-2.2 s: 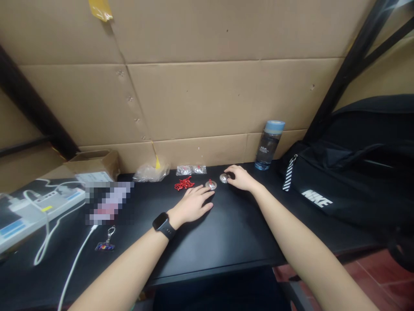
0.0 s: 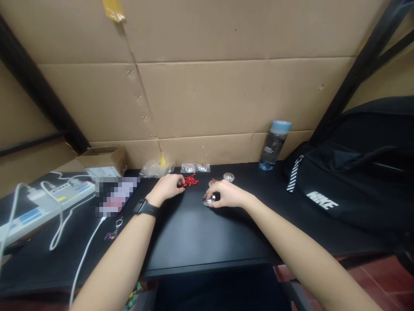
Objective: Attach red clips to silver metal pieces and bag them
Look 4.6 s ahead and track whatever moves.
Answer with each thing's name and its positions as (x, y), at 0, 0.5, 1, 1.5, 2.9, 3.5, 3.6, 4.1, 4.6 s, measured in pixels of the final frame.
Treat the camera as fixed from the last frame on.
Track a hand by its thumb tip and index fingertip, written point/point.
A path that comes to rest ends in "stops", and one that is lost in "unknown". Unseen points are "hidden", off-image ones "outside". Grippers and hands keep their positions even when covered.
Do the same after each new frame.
silver metal disc: (209, 200) (210, 200) (216, 198) (214, 188) (210, 189) (210, 190) (210, 190) (211, 183) (212, 184)
small red clip: hidden hidden (194, 182) (198, 182) (208, 192) (208, 194) (209, 194) (208, 183) (209, 185)
left hand: (182, 188)/(183, 185) (175, 187)/(177, 189) (188, 186)/(193, 189) (197, 177)/(200, 181) (208, 193)/(208, 194) (205, 195)/(204, 198) (205, 194)/(205, 196) (205, 182)/(206, 182) (207, 182)/(207, 185)
right hand: (211, 205)/(208, 202) (212, 206)/(206, 200) (221, 207)/(212, 197) (213, 196)/(208, 188) (213, 197)/(210, 186) (213, 197)/(211, 186) (213, 197)/(211, 187) (211, 192)/(209, 178) (210, 192)/(209, 179)

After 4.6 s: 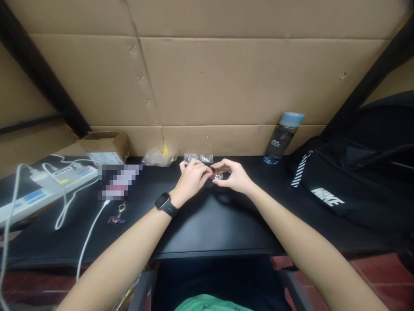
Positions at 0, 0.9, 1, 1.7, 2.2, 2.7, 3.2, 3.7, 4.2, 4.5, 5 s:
silver metal disc: (217, 175) (217, 174) (218, 174) (218, 173) (218, 174) (214, 177) (208, 175) (210, 174) (210, 173) (211, 177) (212, 185)
left hand: (211, 173)/(211, 176) (210, 173)/(210, 176) (209, 173)/(210, 176) (209, 174)/(211, 175) (209, 175)/(211, 175) (211, 184)/(210, 166) (211, 182)/(211, 164) (214, 182)/(215, 169) (213, 180)/(214, 169) (214, 183)/(217, 174) (213, 183)/(214, 184)
right hand: (214, 183)/(213, 169) (212, 181)/(212, 169) (211, 180)/(212, 169) (210, 179)/(212, 169) (211, 180)/(211, 170) (211, 188)/(209, 178) (218, 178)/(216, 176) (215, 174)/(215, 175) (219, 171)/(220, 173) (219, 173)/(219, 175) (215, 179)/(215, 181)

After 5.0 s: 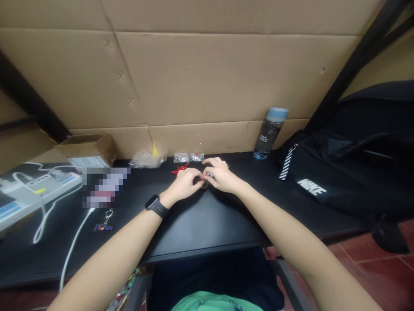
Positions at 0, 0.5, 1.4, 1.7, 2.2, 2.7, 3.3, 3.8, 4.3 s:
silver metal disc: (203, 183) (199, 185) (196, 183) (197, 177) (201, 166) (200, 165) (201, 168) stops
silver metal disc with red clip: (209, 175) (208, 174) (209, 175) (210, 176) (203, 165) (204, 165) (203, 167) stops
small red clip: (201, 179) (200, 182) hidden hidden hidden (199, 167) hidden hidden hidden
left hand: (204, 181)/(205, 182) (199, 181)/(199, 183) (194, 179)/(194, 184) (194, 174)/(195, 178) (201, 166)/(202, 168) (201, 166)/(202, 168) (201, 167)/(202, 169) (199, 172)/(200, 174) (201, 172)/(201, 174)
right hand: (205, 177)/(205, 179) (212, 171)/(204, 168) (212, 172)/(214, 175) (214, 173)/(214, 176) (209, 163)/(208, 165) (209, 163)/(208, 163) (206, 169)/(206, 170) (206, 175)/(207, 176) (207, 172)/(206, 173)

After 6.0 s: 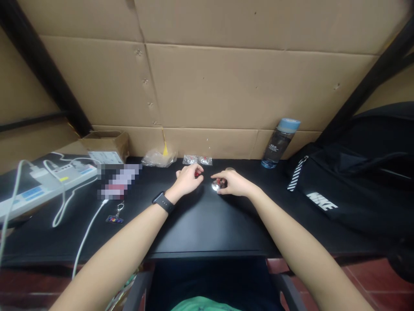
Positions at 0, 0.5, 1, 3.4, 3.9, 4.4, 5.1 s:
small clear plastic bag: hidden hidden hidden (181, 184) (181, 184) (185, 185) (192, 185)
right hand: (219, 193)/(211, 179) (218, 193)/(212, 180) (218, 193)/(212, 181) (219, 178)/(215, 171) (219, 178)/(215, 172) (220, 177)/(216, 172) (217, 179)/(212, 177)

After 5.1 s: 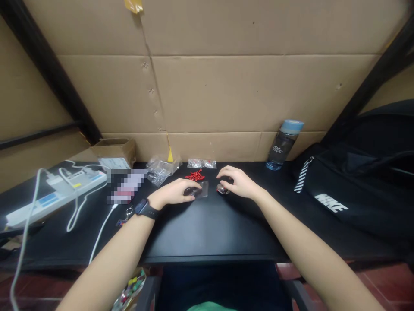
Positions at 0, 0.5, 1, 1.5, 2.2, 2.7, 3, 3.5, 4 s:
small clear plastic bag: (197, 189) (198, 195) (197, 198) (194, 197) (193, 194) (191, 195) (192, 195) (192, 194) (199, 195)
left hand: (194, 197)/(204, 189) (193, 202)/(202, 198) (193, 205)/(205, 191) (193, 209)/(205, 188) (191, 207)/(204, 185) (189, 207)/(202, 188) (189, 207)/(201, 187) (192, 205)/(201, 187) (196, 203)/(203, 184)
right hand: (223, 183)/(218, 181) (214, 198)/(207, 200) (213, 200)/(201, 199) (207, 208)/(195, 202) (202, 225)/(191, 200) (199, 224)/(191, 200) (196, 222)/(192, 201) (200, 220)/(195, 204) (214, 205)/(204, 196)

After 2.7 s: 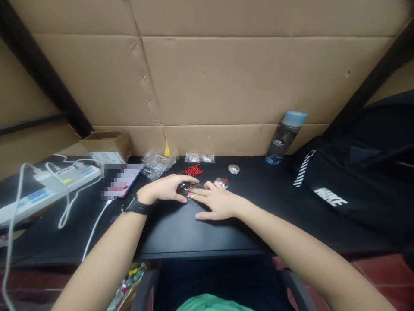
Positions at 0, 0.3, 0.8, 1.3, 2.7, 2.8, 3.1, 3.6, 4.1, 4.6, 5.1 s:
small clear plastic bag: (188, 190) (188, 190) (189, 189) (196, 189) (196, 194) (196, 195) (196, 193) (196, 191) (198, 187) stops
left hand: (186, 202)/(199, 182) (186, 202)/(198, 182) (189, 200)/(198, 182) (193, 198)/(200, 179) (192, 204)/(200, 183) (192, 204)/(200, 183) (191, 204)/(200, 185) (192, 198)/(200, 182) stops
right hand: (196, 220)/(188, 195) (193, 218)/(189, 196) (197, 216)/(192, 199) (212, 200)/(202, 191) (201, 204)/(193, 190) (202, 205)/(193, 190) (203, 203)/(191, 193) (218, 179)/(211, 177) (227, 191)/(218, 176) (224, 189)/(215, 183) (223, 191)/(214, 182)

